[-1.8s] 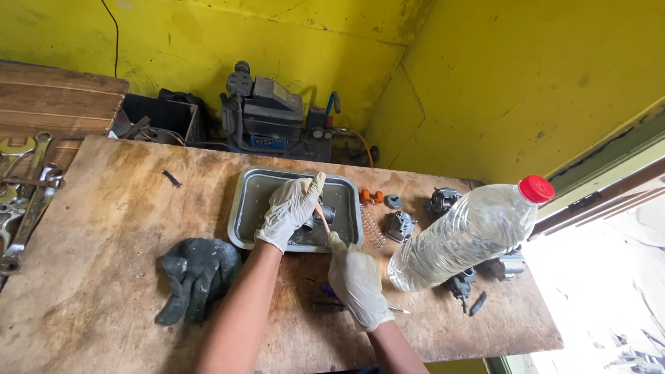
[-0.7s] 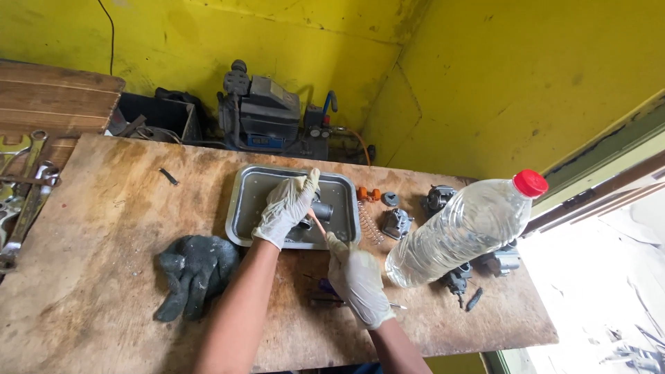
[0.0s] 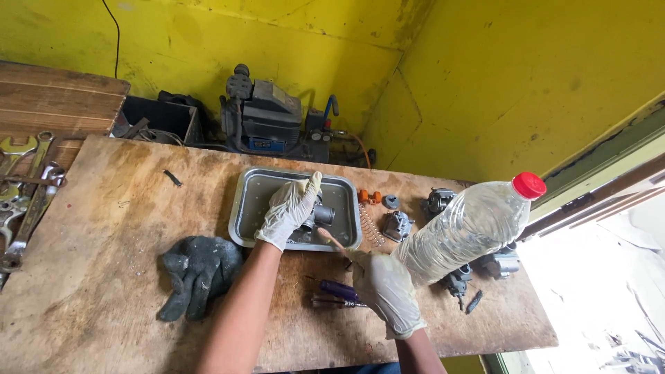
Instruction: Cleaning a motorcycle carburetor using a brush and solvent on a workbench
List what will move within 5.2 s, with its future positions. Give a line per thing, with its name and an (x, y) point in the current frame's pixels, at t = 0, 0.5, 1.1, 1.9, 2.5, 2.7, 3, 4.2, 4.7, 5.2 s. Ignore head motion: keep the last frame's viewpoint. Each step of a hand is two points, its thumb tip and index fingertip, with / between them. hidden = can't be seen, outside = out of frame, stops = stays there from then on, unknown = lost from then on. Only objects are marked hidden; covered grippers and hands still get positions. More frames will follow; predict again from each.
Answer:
pink toothbrush: (340, 246) (322, 237) (326, 238) (318, 233) (337, 240) (343, 245) (342, 243) (309, 225) (310, 225) (315, 233)
left hand: (317, 171)/(307, 204) (320, 171)/(309, 208) (321, 172)/(310, 207) (320, 173)/(324, 205) (298, 165)/(323, 200) (296, 162)/(320, 193) (291, 164)/(305, 176) (299, 165)/(302, 216) (303, 167)/(304, 219) (305, 170)/(306, 220)
right hand: (358, 263)/(347, 249) (337, 261)/(326, 241) (338, 265)/(332, 242) (340, 248)/(327, 236) (354, 259)/(348, 244) (359, 262)/(363, 269) (361, 259)/(352, 250) (321, 250)/(316, 235) (323, 253)/(319, 239) (335, 267)/(324, 240)

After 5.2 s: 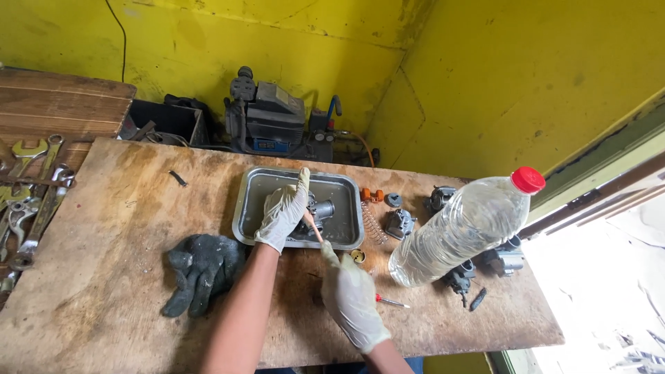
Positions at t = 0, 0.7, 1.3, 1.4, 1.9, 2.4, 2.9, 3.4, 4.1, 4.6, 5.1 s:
pink toothbrush: (317, 232) (311, 221) (308, 219) (308, 221) (310, 215) (309, 214) (308, 225) (305, 228) (309, 223) (334, 238) (316, 229)
grey metal carburetor body: (314, 210) (310, 212) (309, 226) (310, 228) (314, 224) (313, 224) (312, 231) (313, 230) (312, 227) (302, 211) (302, 209)
left hand: (306, 169)/(307, 219) (312, 173)/(308, 199) (319, 191)/(306, 201) (318, 189)/(306, 202) (317, 192)/(308, 203) (315, 199)/(307, 207) (314, 204)/(306, 208) (316, 210)/(306, 209) (316, 191)/(305, 207) (294, 179)/(288, 183) (290, 171)/(287, 186)
right hand: (337, 265)/(326, 238) (330, 209)/(326, 211) (329, 193)/(325, 204) (329, 191)/(324, 203) (336, 168)/(340, 184) (331, 160)/(343, 175) (337, 167)/(341, 179) (318, 182)/(323, 200) (326, 182)/(328, 194) (351, 240)/(352, 242) (340, 230)/(342, 224)

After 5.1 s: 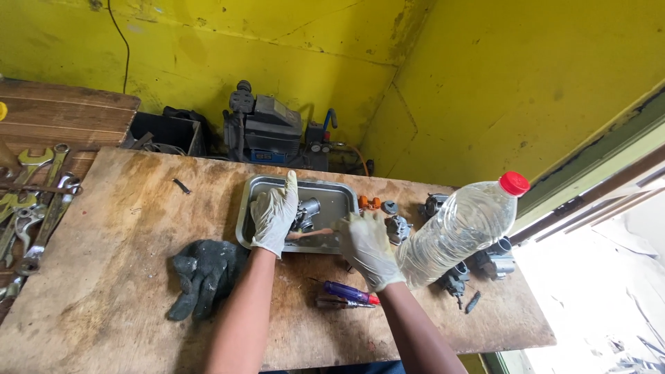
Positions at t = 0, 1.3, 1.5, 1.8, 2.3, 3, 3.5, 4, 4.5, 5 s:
pink toothbrush: (317, 233) (321, 220) (312, 219) (314, 215) (336, 242) (330, 219) (340, 219) (339, 221) (338, 222) (344, 227)
grey metal carburetor body: (303, 214) (305, 214) (304, 215) (305, 215) (305, 214) (293, 197) (294, 196) (301, 199) (308, 200) (307, 201)
left hand: (293, 176)/(289, 192) (297, 171)/(294, 201) (301, 175)/(301, 202) (303, 175)/(302, 202) (294, 172)/(294, 210) (260, 160)/(288, 177) (261, 159)/(292, 176) (281, 161)/(300, 177) (299, 172)/(304, 191) (316, 189)/(310, 192)
right hand: (340, 234)/(341, 229) (332, 243)/(343, 250) (325, 234)/(338, 237) (322, 227)/(336, 231) (357, 266)/(351, 249) (352, 244)/(347, 226) (360, 250)/(353, 230) (355, 249)/(351, 235) (351, 249)/(347, 236) (360, 255)/(350, 238)

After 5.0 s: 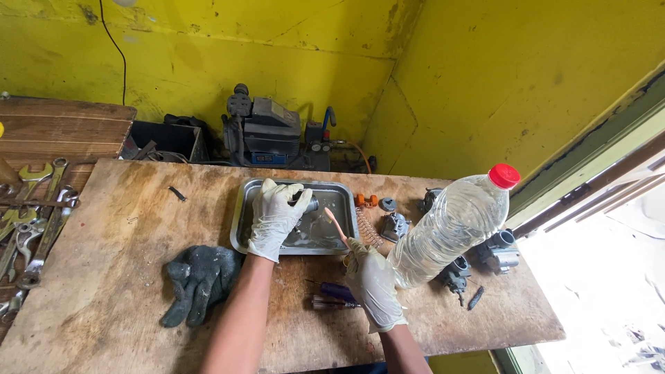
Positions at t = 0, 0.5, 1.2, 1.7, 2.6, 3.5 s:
pink toothbrush: (339, 229) (337, 231) (339, 229) (340, 231) (340, 230) (313, 215)
left hand: (307, 192)/(301, 195) (299, 206)/(298, 197) (299, 217)/(295, 202) (298, 205)/(284, 192) (298, 211)/(291, 192) (298, 214)/(295, 188)
right hand: (356, 255)/(346, 239) (354, 256)/(345, 243) (356, 253)/(346, 239) (355, 254)/(349, 237) (356, 253)/(349, 238) (328, 248)/(319, 228)

